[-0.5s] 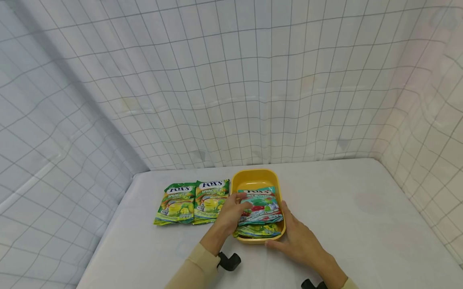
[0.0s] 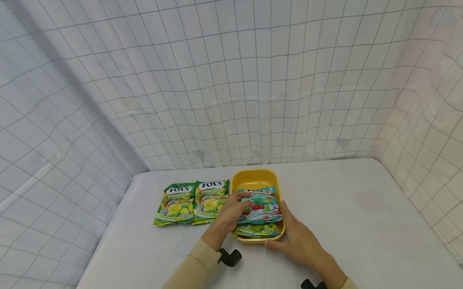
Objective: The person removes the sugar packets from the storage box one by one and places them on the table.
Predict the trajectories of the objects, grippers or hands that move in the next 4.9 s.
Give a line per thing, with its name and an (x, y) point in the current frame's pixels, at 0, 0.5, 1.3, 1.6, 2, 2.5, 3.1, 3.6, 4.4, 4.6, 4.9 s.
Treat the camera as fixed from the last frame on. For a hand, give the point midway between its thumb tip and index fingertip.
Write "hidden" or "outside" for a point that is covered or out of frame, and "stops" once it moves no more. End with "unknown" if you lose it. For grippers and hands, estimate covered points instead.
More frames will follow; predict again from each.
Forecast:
teal Fox's candy packet: (259, 206) (259, 204) (259, 203) (259, 203) (258, 203) (253, 199) (243, 199) (225, 207) (208, 212) (205, 216) (202, 223)
left hand: (246, 199) (247, 198) (250, 198) (250, 200) (248, 200) (241, 197) (230, 199) (214, 206) (194, 212) (191, 216) (189, 221)

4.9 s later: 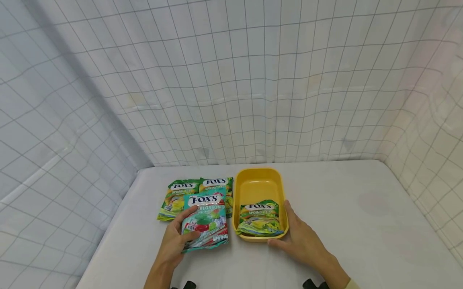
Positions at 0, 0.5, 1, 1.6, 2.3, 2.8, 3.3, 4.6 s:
teal Fox's candy packet: (205, 220) (209, 228) (212, 232) stops
left hand: (192, 218) (196, 226) (199, 231) (199, 232) (192, 230) (192, 221) (195, 213) (219, 200)

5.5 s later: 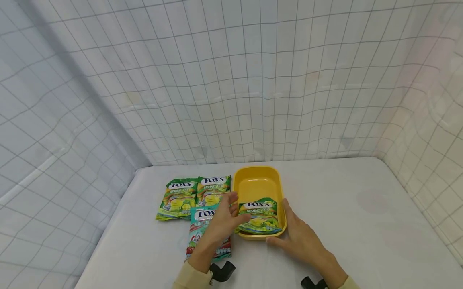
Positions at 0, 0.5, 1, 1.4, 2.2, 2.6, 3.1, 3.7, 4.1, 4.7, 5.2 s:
green Fox's candy packet: (258, 217) (258, 217) (260, 213) (261, 212) (262, 209) (262, 208) (260, 208) (260, 208) (260, 207) (258, 201) (255, 197)
left hand: (236, 203) (243, 206) (246, 205) (247, 204) (248, 202) (248, 202) (248, 199) (254, 199) (254, 201) (249, 198) (244, 195)

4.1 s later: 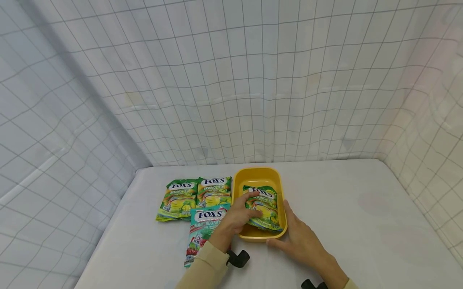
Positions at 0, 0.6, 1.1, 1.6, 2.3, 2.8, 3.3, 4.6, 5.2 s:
green Fox's candy packet: (260, 209) (258, 202) (255, 198) (250, 199) (238, 202) (222, 205) (205, 213) (162, 232) (164, 239)
left hand: (254, 203) (250, 199) (245, 196) (239, 197) (225, 202) (209, 206) (192, 213) (150, 228) (152, 235)

